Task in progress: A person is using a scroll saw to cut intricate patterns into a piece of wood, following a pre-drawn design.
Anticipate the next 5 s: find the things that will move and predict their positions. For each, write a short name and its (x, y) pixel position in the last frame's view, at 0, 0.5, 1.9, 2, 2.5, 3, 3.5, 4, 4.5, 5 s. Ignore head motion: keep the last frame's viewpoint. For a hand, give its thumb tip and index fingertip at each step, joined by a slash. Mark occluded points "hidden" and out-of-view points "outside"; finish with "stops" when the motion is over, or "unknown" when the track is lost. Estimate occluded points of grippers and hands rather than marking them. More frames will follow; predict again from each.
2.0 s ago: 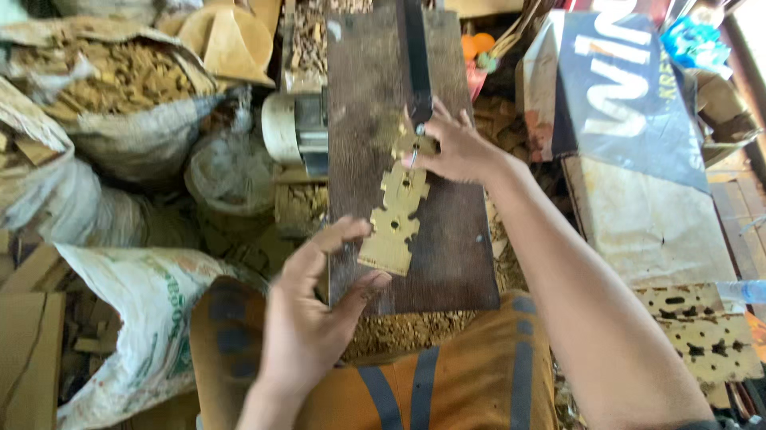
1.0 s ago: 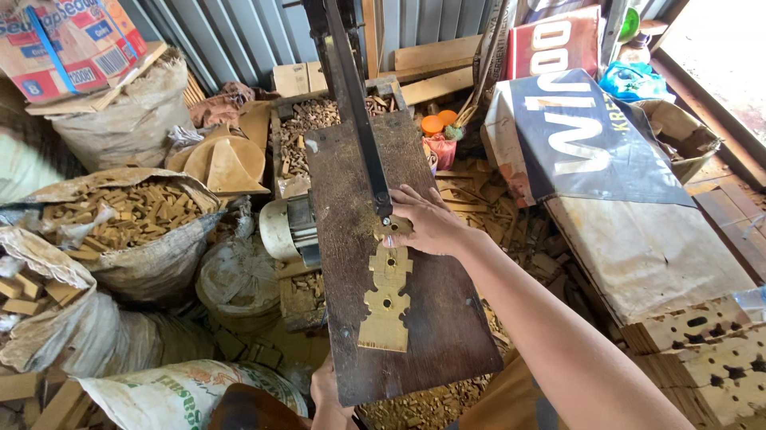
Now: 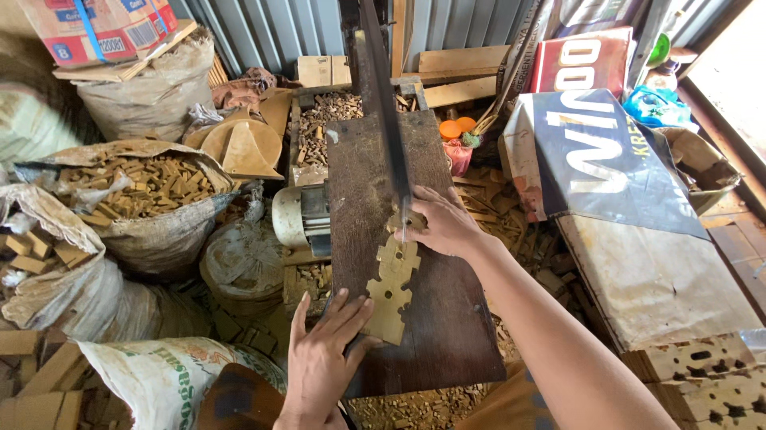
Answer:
notched wooden panel with holes: (396, 263) (397, 259) (399, 255) (398, 255) (397, 252) (398, 248) (395, 247) (393, 250) stops
left hand: (379, 344)/(373, 308) (383, 339)/(375, 307) (413, 344)/(402, 316) (415, 341)/(403, 314) (412, 337)/(401, 313) (421, 332)/(406, 311) (433, 327)/(413, 306) (451, 317)/(422, 305) (349, 257)/(366, 240) (329, 260)/(345, 237)
right hand: (396, 239)/(398, 209) (393, 238)/(389, 223) (385, 240)/(382, 197) (384, 240)/(382, 197) (383, 237)/(381, 194) (385, 236)/(378, 194) (381, 233)/(369, 197) (432, 236)/(428, 235) (405, 332)/(431, 281) (436, 310)/(436, 269)

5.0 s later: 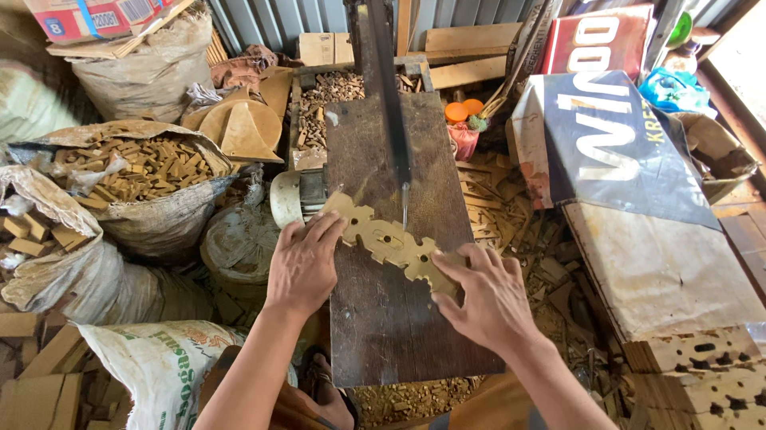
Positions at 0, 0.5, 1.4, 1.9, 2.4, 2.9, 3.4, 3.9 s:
notched wooden panel with holes: (388, 241) (385, 245) (385, 253) (387, 257) (392, 259) (397, 262) (399, 259) (401, 256)
left hand: (328, 249)/(344, 225) (311, 272)/(335, 255) (321, 313)/(330, 293) (340, 332)/(344, 319) (374, 351)/(374, 335) (405, 356)/(393, 344) (427, 352)/(411, 340) (436, 347)/(420, 336)
right hand: (436, 302)/(437, 260) (450, 283)/(440, 251) (431, 234)/(427, 227) (430, 227)/(416, 216) (415, 213)/(406, 204) (413, 209)/(408, 216) (400, 209)/(392, 211) (394, 205)/(391, 211)

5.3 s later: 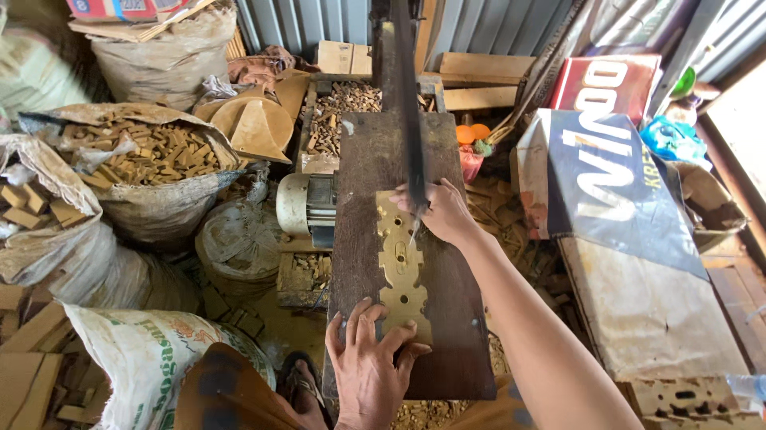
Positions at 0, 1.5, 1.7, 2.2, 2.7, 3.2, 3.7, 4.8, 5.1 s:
left hand: (426, 349)/(415, 340) (435, 334)/(419, 328) (436, 331)/(421, 329) (411, 329)/(419, 320) (349, 238)/(365, 216) (325, 251)/(344, 241) (308, 273)/(334, 271) (320, 328)/(333, 306) (333, 340)/(339, 314)
right hand: (400, 207)/(393, 204) (398, 197)/(389, 201) (421, 198)/(402, 190) (423, 313)/(427, 306) (418, 326)/(426, 290) (443, 318)/(436, 284) (453, 294)/(437, 265) (438, 249)/(432, 235) (436, 241)/(429, 231)

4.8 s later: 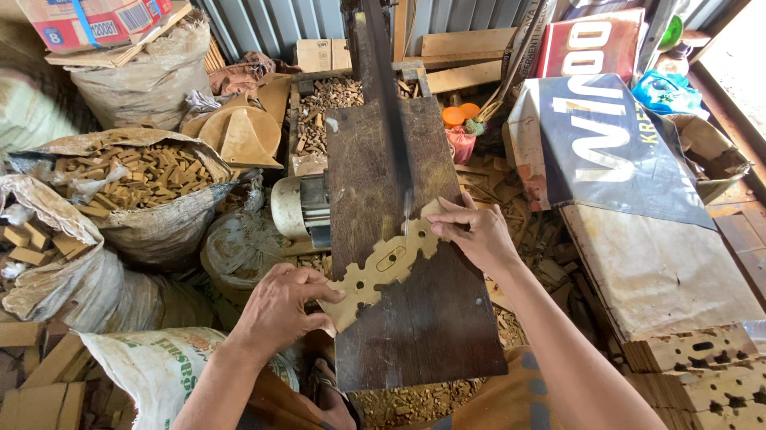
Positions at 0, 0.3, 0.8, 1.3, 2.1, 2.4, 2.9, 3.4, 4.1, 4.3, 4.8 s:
left hand: (329, 326)/(340, 304) (343, 337)/(346, 310) (368, 351)/(362, 321) (401, 359)/(382, 332) (433, 354)/(407, 336) (434, 349)/(409, 334) (434, 348)/(408, 329) (432, 342)/(406, 332) (430, 340)/(405, 321) stops
right hand: (436, 234)/(427, 222) (432, 227)/(424, 218) (426, 222)/(418, 212) (416, 214)/(412, 208) (395, 211)/(388, 210) (397, 212)/(388, 211) (397, 209)/(383, 204) (398, 208)/(385, 208) (400, 200)/(386, 201) stops

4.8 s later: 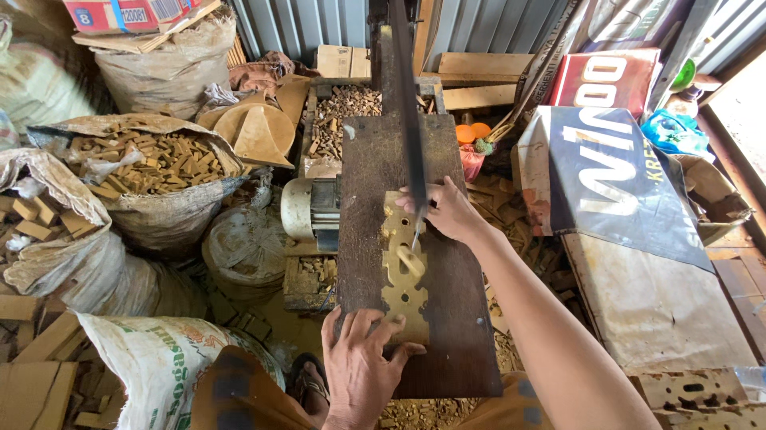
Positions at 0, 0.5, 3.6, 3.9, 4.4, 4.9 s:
notched wooden panel with holes: (405, 262) (407, 257) (422, 254) (405, 272) (407, 272) (409, 266)
left hand: (424, 351)/(404, 328) (427, 348)/(407, 324) (361, 131)/(364, 123) (383, 303)/(378, 263) (411, 283)/(384, 283) (385, 308)/(385, 283)
right hand: (407, 211)/(399, 210) (405, 222)/(404, 213) (387, 305)/(449, 300) (372, 321)/(431, 306) (393, 331)/(429, 294) (385, 315)/(430, 289)

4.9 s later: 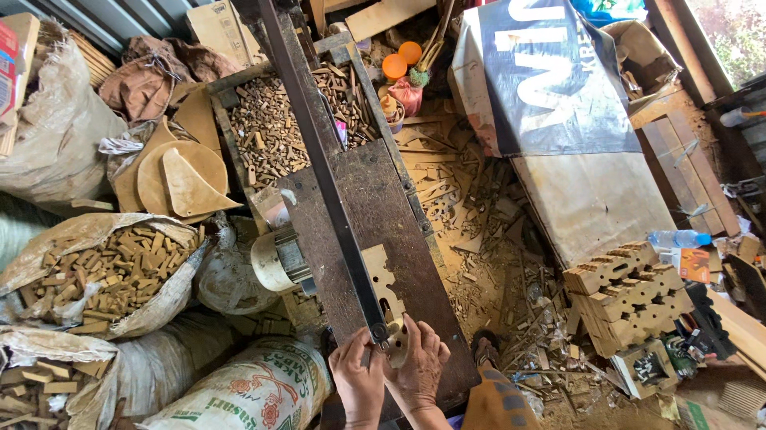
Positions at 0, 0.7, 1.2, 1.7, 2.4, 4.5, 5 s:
notched wooden panel with holes: (385, 308) (375, 329) (511, 395) (532, 356) (625, 271) hidden hidden
notched wooden panel with drawn oval: hidden hidden hidden hidden (650, 299) (654, 325) outside
left hand: (380, 355)/(373, 338) outside outside (515, 402)/(485, 373) (611, 272)/(612, 279) unknown
right hand: (381, 357)/(407, 322) (390, 378)/(406, 343) (561, 393)/(558, 391) (541, 400)/(570, 374) (624, 419)/(624, 415) (612, 386)/(616, 373) unknown

